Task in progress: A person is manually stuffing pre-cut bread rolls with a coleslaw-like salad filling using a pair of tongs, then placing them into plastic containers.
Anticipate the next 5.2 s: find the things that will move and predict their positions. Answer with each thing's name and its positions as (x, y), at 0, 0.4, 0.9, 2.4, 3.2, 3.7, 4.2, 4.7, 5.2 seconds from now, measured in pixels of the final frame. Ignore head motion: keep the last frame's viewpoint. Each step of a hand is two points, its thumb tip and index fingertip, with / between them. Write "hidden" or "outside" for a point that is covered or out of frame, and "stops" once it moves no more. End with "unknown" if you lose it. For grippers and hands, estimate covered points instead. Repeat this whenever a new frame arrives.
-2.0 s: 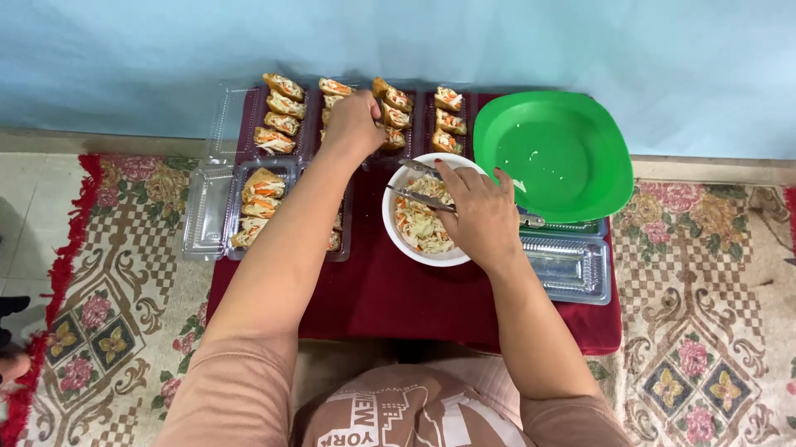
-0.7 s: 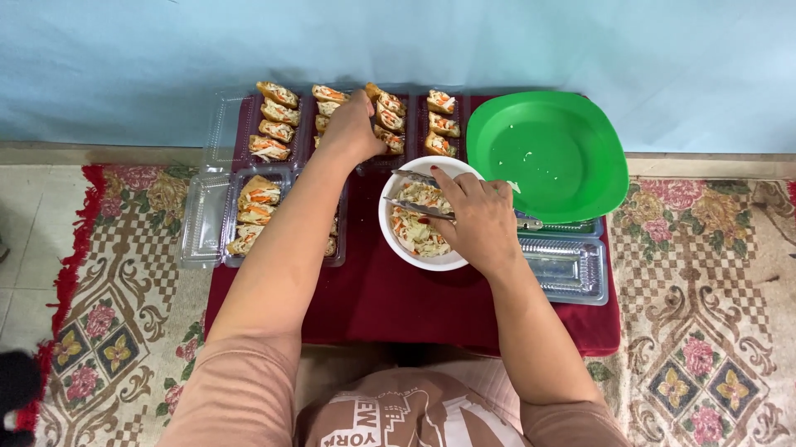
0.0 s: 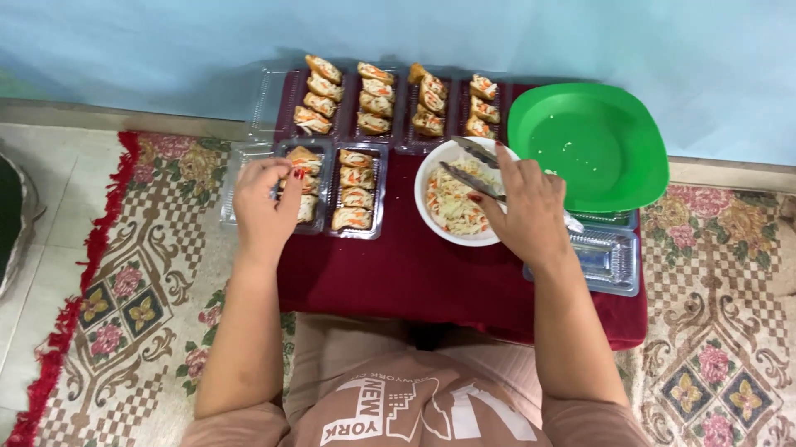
metal tongs: (510, 190) (522, 202) (528, 212) (523, 227) (516, 225) (528, 229) (516, 230) (524, 228) (525, 218)
golden stuffed bread roll: (303, 159) (303, 159) (310, 152) (459, 174) (451, 168) (439, 167) (458, 167) (449, 160) (425, 136)
left hand: (297, 173)/(296, 179) (276, 181)/(273, 172) (300, 159)/(297, 155) (458, 198)/(460, 164) (443, 188)/(453, 155) (438, 182)/(446, 141) (442, 193)/(457, 150) (438, 184)/(448, 140) (419, 152)/(421, 111)
right hand: (476, 198)/(499, 147) (489, 203)/(510, 159) (494, 211)/(516, 169) (488, 216)/(508, 178) (481, 220)/(496, 179) (495, 217)/(506, 182) (482, 220)/(493, 180) (489, 216)/(496, 184) (492, 216)/(507, 175)

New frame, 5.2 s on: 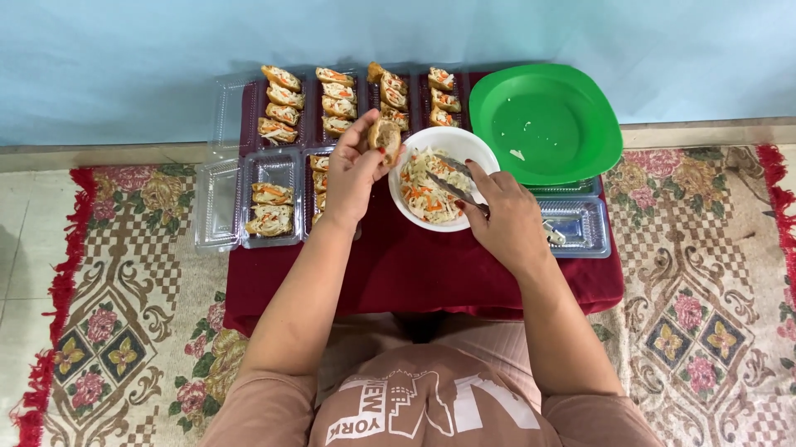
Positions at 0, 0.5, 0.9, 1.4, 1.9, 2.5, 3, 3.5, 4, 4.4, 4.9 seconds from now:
metal tongs: (491, 201) (517, 168) (525, 149) (495, 166) (518, 150) (500, 161) (492, 112) (504, 123) (511, 168) (508, 159) (514, 108)
golden stuffed bread roll: (386, 138) (387, 109) (387, 124) (390, 120) (392, 117) (396, 118) (396, 117) (391, 115) (387, 114) (389, 115) (400, 119)
left hand: (382, 153)/(378, 114) (396, 125)/(385, 83) (406, 141)/(381, 99) (403, 138)/(373, 93) (400, 137)/(381, 102) (402, 138)/(384, 103) (404, 139)/(385, 102) (397, 135)/(379, 100) (391, 130)/(376, 103) (394, 131)/(374, 99) (405, 140)/(387, 105)
right hand: (461, 204)/(469, 164) (486, 181)/(474, 143) (482, 172)/(466, 146) (458, 187)/(446, 171) (473, 162)/(455, 141) (464, 174)/(455, 174) (461, 117)/(449, 86) (469, 129)/(456, 100) (484, 190)/(450, 177) (469, 181)/(454, 175) (482, 114)/(463, 87)

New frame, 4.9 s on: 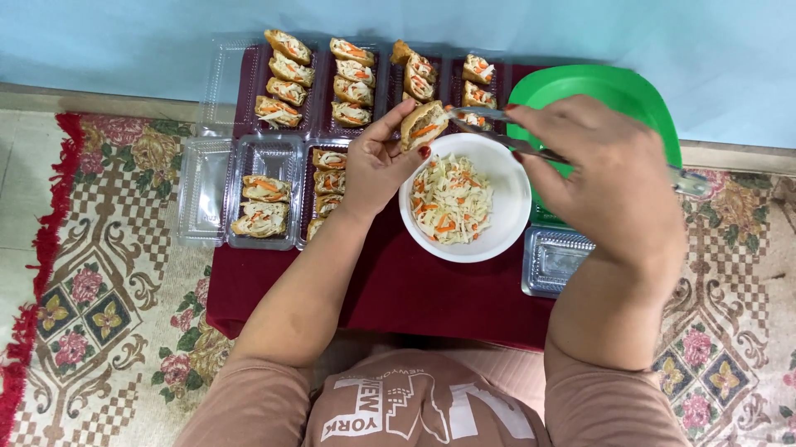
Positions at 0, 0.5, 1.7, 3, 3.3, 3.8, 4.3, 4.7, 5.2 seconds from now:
metal tongs: (575, 151) (568, 155) (579, 163) (559, 169) (564, 194) (550, 190) (589, 181) (562, 165) (551, 167)
right hand: (530, 149)/(513, 113) (520, 159)/(513, 103) (531, 163)/(514, 123) (506, 174)/(496, 119) (504, 200)/(489, 164) (510, 209)/(485, 176) (542, 183)/(512, 151) (519, 170)/(493, 132) (500, 174)/(487, 128)

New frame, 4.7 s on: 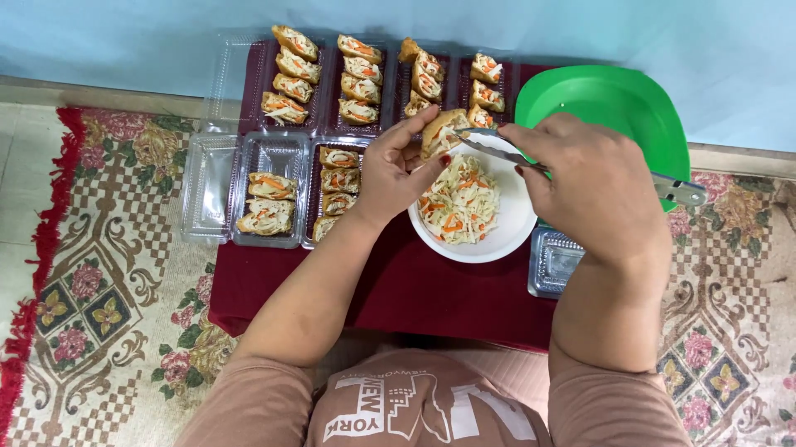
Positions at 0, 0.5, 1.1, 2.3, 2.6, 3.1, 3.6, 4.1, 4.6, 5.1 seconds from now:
metal tongs: (575, 165) (564, 167) (564, 169) (536, 228) (538, 219) stops
golden stuffed bread roll: (444, 133) (444, 132) (412, 136) (402, 175) (403, 169) (402, 165) (401, 165) stops
left hand: (446, 160)/(433, 110) (446, 162)/(434, 110) (405, 140)/(409, 111) (395, 181)/(390, 156) (406, 182)/(391, 149) (385, 175)/(388, 148) (388, 177)/(388, 148) (387, 181)/(386, 146) (391, 175)/(385, 142) (394, 168)/(385, 144)
right hand: (530, 170)/(504, 131) (511, 173)/(498, 126) (539, 173)/(535, 122) (519, 209)/(542, 185) stops

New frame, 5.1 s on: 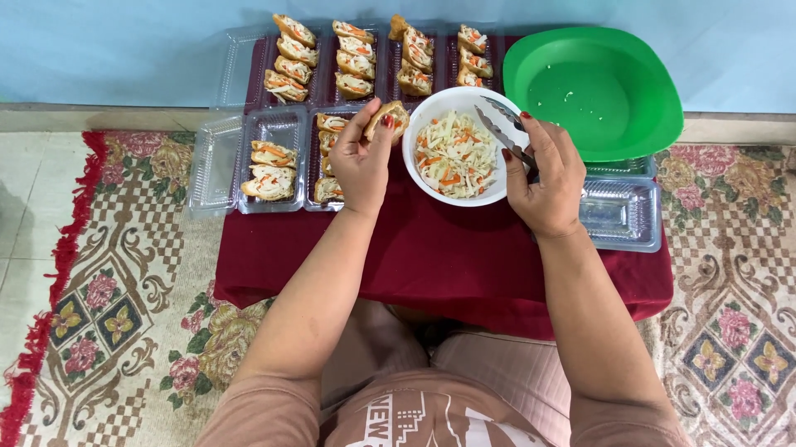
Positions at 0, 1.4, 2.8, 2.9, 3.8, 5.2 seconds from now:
metal tongs: (526, 154) (526, 155) (545, 132) (542, 129) (607, 93) (556, 86)
golden stuffed bread roll: (387, 120) (387, 120) (392, 112) (392, 114) (427, 88) (420, 109)
left hand: (386, 126)/(375, 102) (384, 127)/(377, 100) (397, 133)/(373, 93) (396, 134)/(374, 92) (417, 114)/(420, 60) (426, 131)/(411, 90)
right hand: (510, 147)/(524, 115) (508, 147)/(523, 116) (503, 165)/(484, 148) (499, 161)/(482, 150) (591, 103)/(536, 74) (510, 100)/(474, 79)

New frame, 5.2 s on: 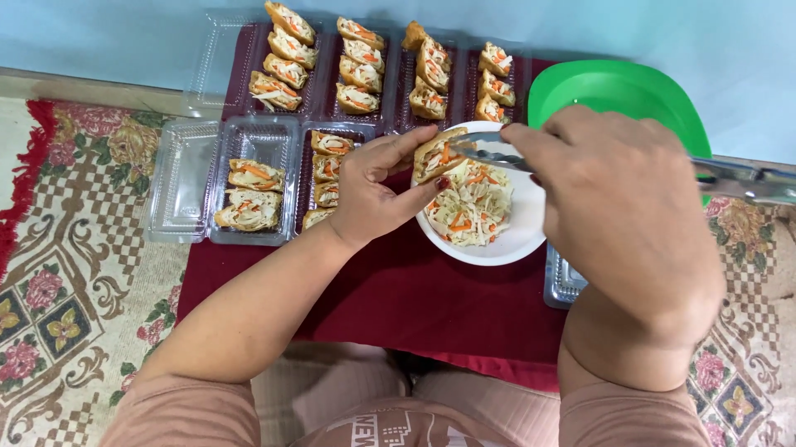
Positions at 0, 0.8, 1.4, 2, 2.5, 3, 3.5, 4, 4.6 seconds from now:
metal tongs: (616, 166) (614, 170) (615, 173) (616, 162) (620, 157) (632, 176) (627, 160) (615, 156) (632, 207)
left hand: (444, 181)/(431, 131) (443, 185)/(438, 135) (440, 183)/(438, 133) (436, 179)/(433, 131) (435, 175)/(429, 126) (435, 176)/(432, 128) (434, 176)/(433, 130) (437, 181)/(437, 133) (431, 168)/(424, 123)
right hand: (555, 170)/(513, 137) (559, 174)/(512, 145) (566, 173)/(513, 145) (562, 162)/(519, 141) (548, 155)/(527, 139) (591, 185)/(552, 137) (604, 168)/(539, 135) (555, 164)/(513, 136) (593, 209)/(538, 175)

